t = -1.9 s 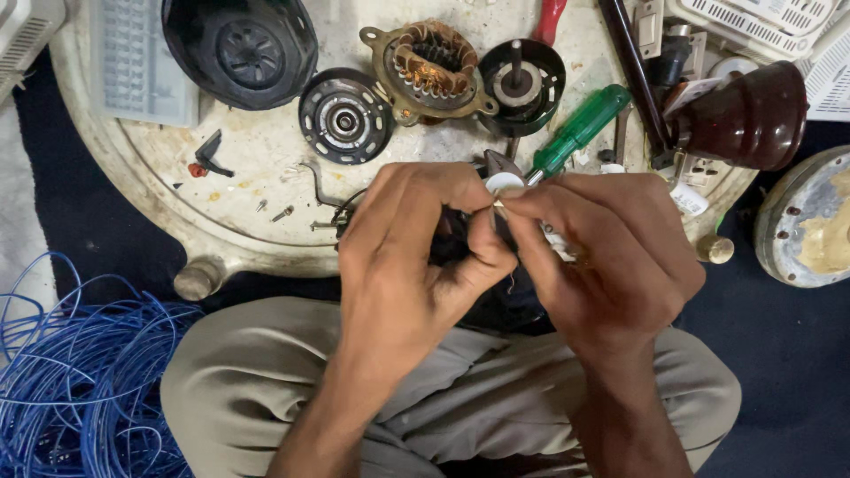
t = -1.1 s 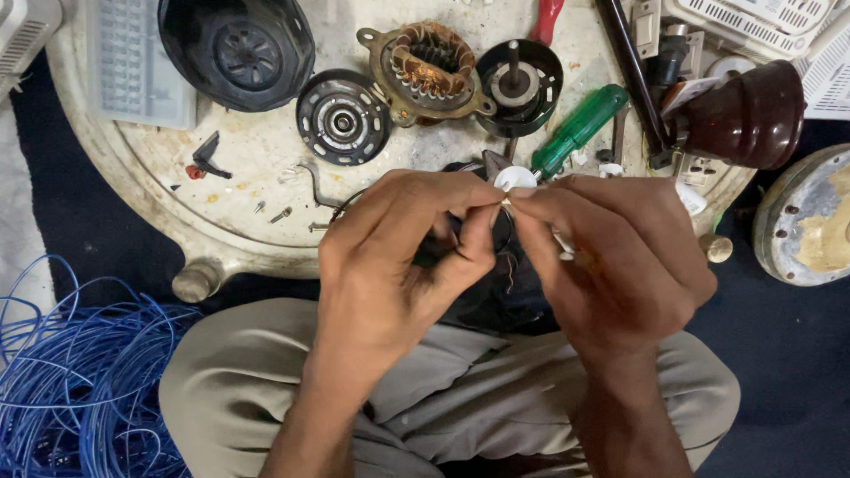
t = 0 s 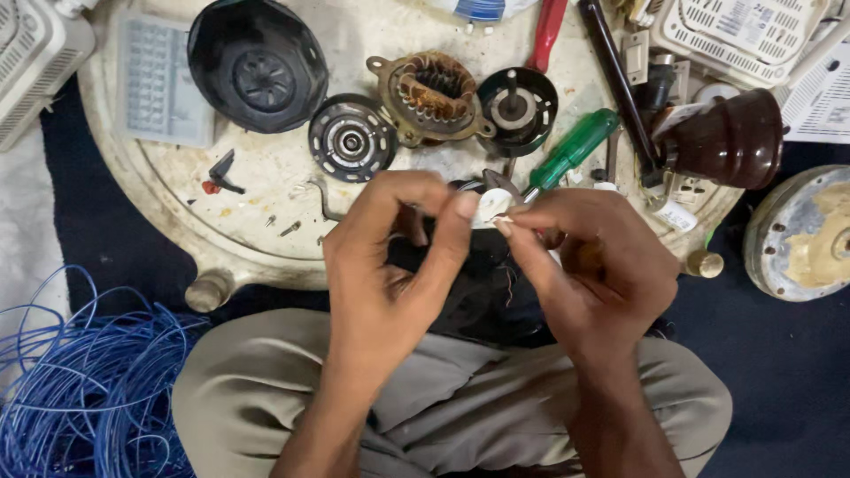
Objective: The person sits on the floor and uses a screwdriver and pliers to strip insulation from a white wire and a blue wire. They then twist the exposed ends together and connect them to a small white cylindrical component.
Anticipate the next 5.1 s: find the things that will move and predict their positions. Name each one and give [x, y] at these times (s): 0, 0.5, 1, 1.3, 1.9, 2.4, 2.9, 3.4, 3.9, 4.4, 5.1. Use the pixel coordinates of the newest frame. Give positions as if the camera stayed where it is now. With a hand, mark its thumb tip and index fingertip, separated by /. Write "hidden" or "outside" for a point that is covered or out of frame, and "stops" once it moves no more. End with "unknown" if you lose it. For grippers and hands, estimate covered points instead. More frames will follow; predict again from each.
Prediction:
white cylindrical capacitor with white leads: [493, 207] [486, 229] [492, 196] [503, 199] [489, 215] [492, 216] [485, 211] [475, 219] [501, 236] [497, 239] [491, 228]
small yellow screwdriver: [570, 256] [565, 248] [582, 246] [575, 256] [559, 282] [558, 283] [546, 240] [549, 243] [603, 238] [566, 239] [593, 236]
left hand: [462, 205]/[446, 197] [472, 231]/[474, 198] [478, 228]/[492, 194] [484, 240]/[480, 204] [479, 261]/[471, 226] [476, 256]/[472, 225] [485, 223]/[467, 193] [484, 233]/[456, 213] [477, 227]/[498, 204] [478, 236]/[475, 219] [476, 232]/[481, 193]
right hand: [520, 231]/[537, 214] [510, 231]/[524, 220] [513, 228]/[528, 216] [516, 225]/[533, 207] [501, 244]/[519, 225] [501, 243]/[517, 223] [495, 219]/[512, 196] [494, 241]/[498, 219] [527, 239]/[540, 226] [518, 236]/[523, 221] [530, 231]/[539, 211]

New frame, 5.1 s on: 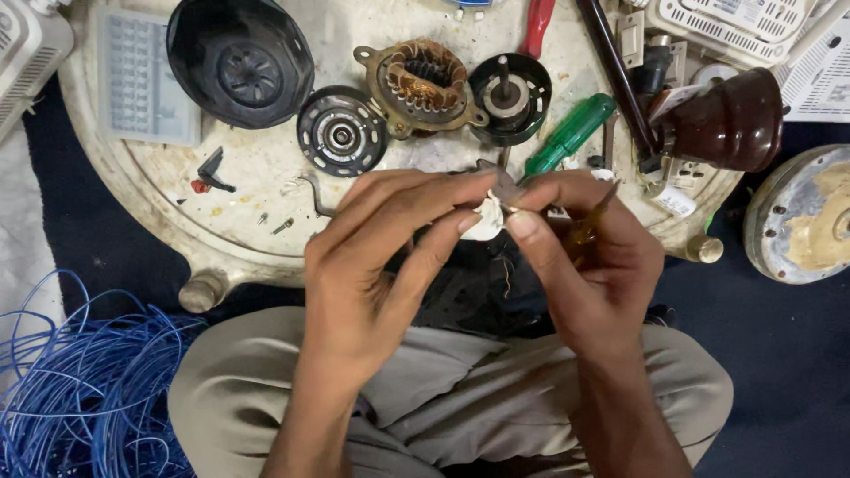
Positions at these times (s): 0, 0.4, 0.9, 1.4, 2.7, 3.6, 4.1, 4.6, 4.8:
white cylindrical capacitor with white leads: [483, 222] [484, 236] [474, 245] [476, 214] [504, 260] [500, 226] [489, 254] [534, 275] [543, 298]
small yellow screwdriver: [587, 227] [577, 228] [597, 230] [649, 227] hidden hidden hidden hidden hidden
left hand: [468, 226]/[472, 186] [466, 227]/[469, 204] [446, 219]/[454, 198] [384, 191]/[368, 170] [500, 271]/[480, 154] [484, 233]/[483, 206] [466, 198]/[462, 187] [478, 220]/[474, 194] [480, 227]/[472, 207]
right hand: [524, 223]/[532, 203] [513, 224]/[510, 209] [518, 236]/[501, 221] [531, 211]/[522, 197] [558, 171]/[532, 170] [532, 203]/[528, 194] [520, 192]/[527, 186] [554, 203]/[564, 189] [538, 219]/[537, 203]

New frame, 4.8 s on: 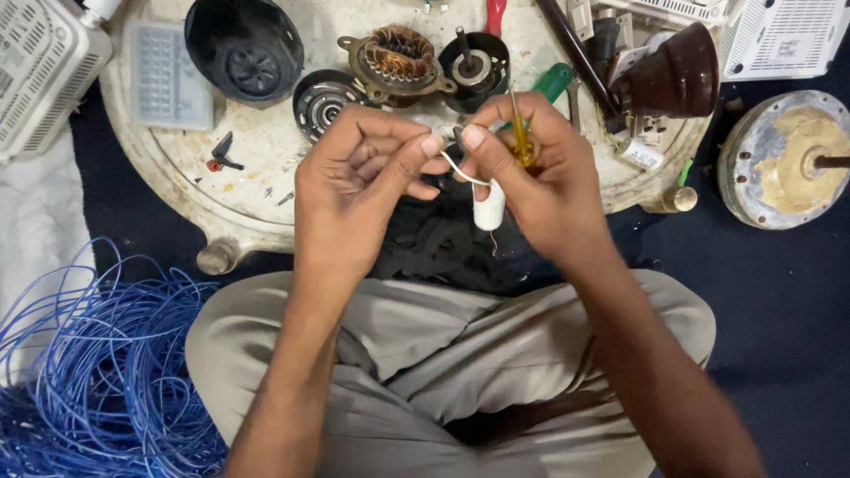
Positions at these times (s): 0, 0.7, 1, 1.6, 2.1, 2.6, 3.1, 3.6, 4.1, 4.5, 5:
white cylindrical capacitor with white leads: [489, 208] [438, 187] [421, 150] [428, 172] [420, 156] [459, 172] [447, 174] [451, 159] [446, 158] [428, 155] [407, 153]
small yellow screwdriver: [522, 137] [481, 147] [483, 137] [476, 122] [457, 127] [526, 140] [542, 133] stops
red-handled pliers: [461, 138] [461, 138] [461, 138] [461, 138] [461, 138] [461, 138] [524, 167] [518, 165] [543, 176] [384, 215] [170, 400]
left hand: [424, 146]/[417, 134] [406, 135]/[403, 131] [430, 150]/[371, 104] [432, 158]/[365, 113] [419, 139]/[364, 102] [448, 156]/[414, 119] [449, 159]/[414, 119] [452, 150]/[433, 115] [420, 141]/[403, 120] [382, 158]/[356, 112] [150, 386]/[47, 423]
right hand: [473, 141]/[475, 133] [435, 141]/[435, 136] [438, 122]/[440, 114] [453, 128]/[453, 115] [458, 147]/[459, 123] [530, 160]/[535, 141] [507, 188]/[535, 172] [521, 191]/[533, 170] [544, 171]/[542, 172] [430, 194]/[423, 186] [242, 348]/[241, 340]

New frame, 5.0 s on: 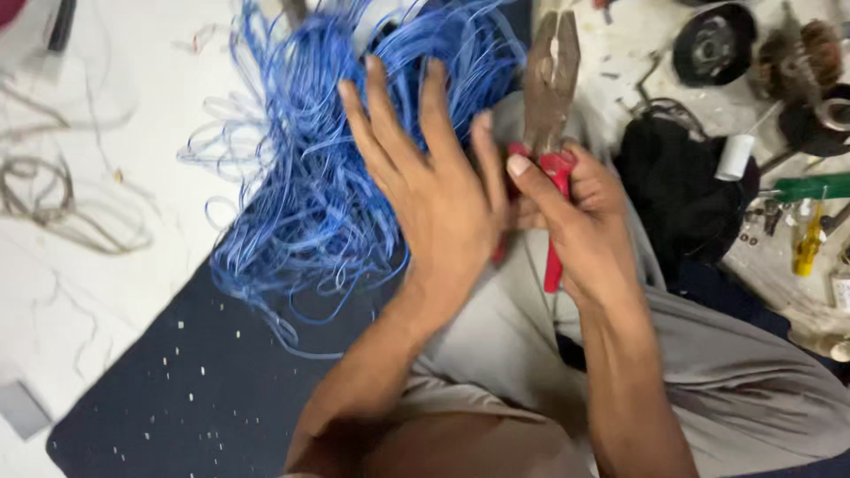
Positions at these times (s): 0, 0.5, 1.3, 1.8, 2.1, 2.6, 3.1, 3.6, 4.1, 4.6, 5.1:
red-handled pliers: [542, 146] [509, 198] [497, 198] [410, 219] [296, 280] [222, 287] hidden hidden hidden hidden hidden
short piece of blue wire: hidden hidden hidden hidden [372, 286] [396, 238] [686, 255] outside outside outside outside
long tangled bundle of blue wire: [325, 146] [325, 146] [325, 146] [357, 166] [360, 163] [298, 182] [351, 214] [484, 253] outside [754, 97] [683, 87]
left hand: [470, 123]/[425, 70] [475, 127]/[475, 101] [397, 249]/[376, 244] [378, 323]/[368, 308] [375, 295]/[369, 292] [382, 272]/[374, 250] [626, 289]/[637, 273] outside outside outside outside
right hand: [518, 168]/[516, 161] [499, 172]/[499, 165] [470, 184]/[501, 185] [442, 193]/[472, 190] [381, 266]/[386, 243] [435, 242]/[441, 208] [672, 272]/[728, 274] outside outside outside outside

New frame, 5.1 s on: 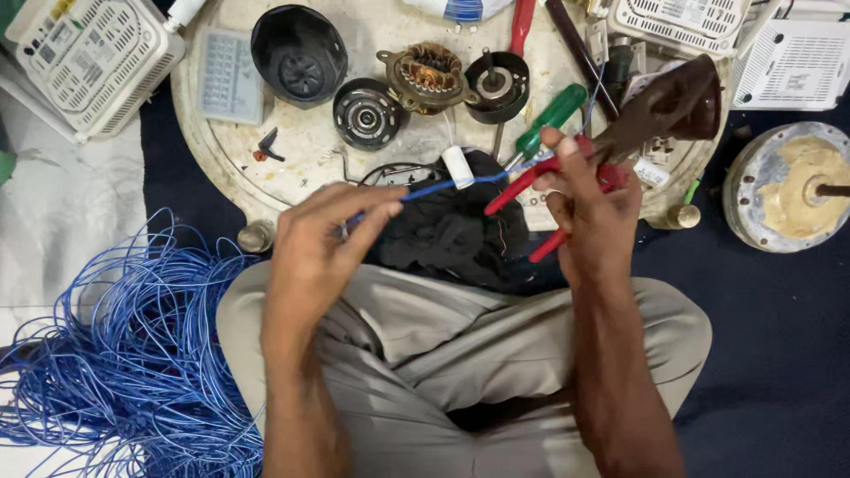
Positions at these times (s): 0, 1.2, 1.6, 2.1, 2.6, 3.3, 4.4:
red-handled pliers: [595, 153] [409, 246] [385, 258] [393, 247] [396, 244] [407, 237] [407, 242]
short piece of blue wire: [511, 169] [367, 58] [370, 57] [392, 73] [413, 89] [434, 125] [439, 137]
long tangled bundle of blue wire: [139, 343] [125, 329] [123, 325] [130, 312] [137, 304] stops
left hand: [396, 201]/[400, 182] [297, 161]/[291, 146] [291, 160]/[287, 147] [308, 179]/[306, 153] [327, 190]/[305, 175] [351, 206]/[332, 194] [363, 218]/[345, 201]
right hand: [574, 145]/[577, 147] [410, 277]/[385, 256] [386, 273]/[357, 278] [392, 264]/[370, 265] [390, 256]/[368, 249] [397, 258]/[387, 263] [386, 270]/[397, 248]

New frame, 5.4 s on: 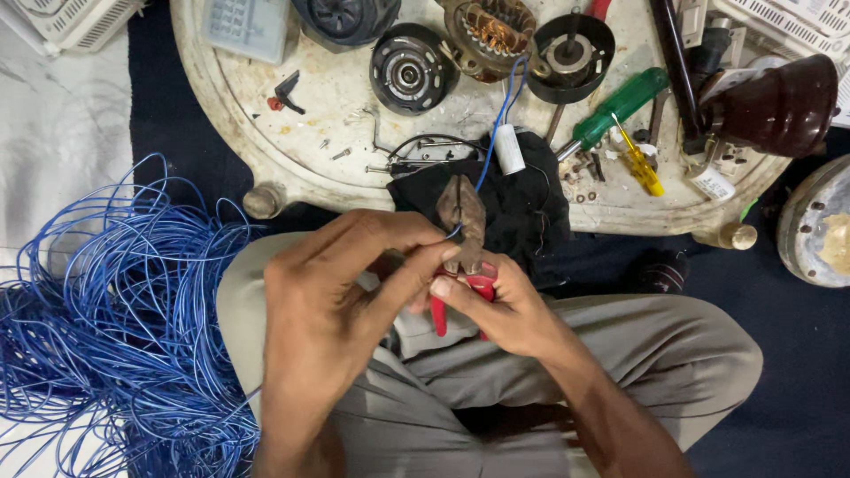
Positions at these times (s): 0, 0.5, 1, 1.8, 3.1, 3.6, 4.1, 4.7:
red-handled pliers: [465, 259] [465, 252] [459, 254] [466, 256] [678, 225] [741, 213] [694, 198] [511, 224]
short piece of blue wire: [502, 113] [512, 109] [537, 106] [418, 87] stops
long tangled bundle of blue wire: [143, 308] [149, 307] [159, 309] [157, 310] [111, 365] [142, 368] [159, 352] [157, 359]
left hand: [438, 252]/[428, 235] [433, 228]/[424, 208] [434, 225]/[429, 208] [409, 205]/[405, 193] [349, 373]/[347, 350] [585, 128]/[620, 75] [402, 122]/[389, 98] [414, 129]/[411, 108]
right hand: [441, 286]/[428, 295] [439, 322]/[433, 286] [411, 306]/[455, 305] [446, 278]/[412, 242] [626, 208]/[618, 201] [713, 178]/[699, 151] [659, 180]/[670, 129] [509, 254]/[484, 204]

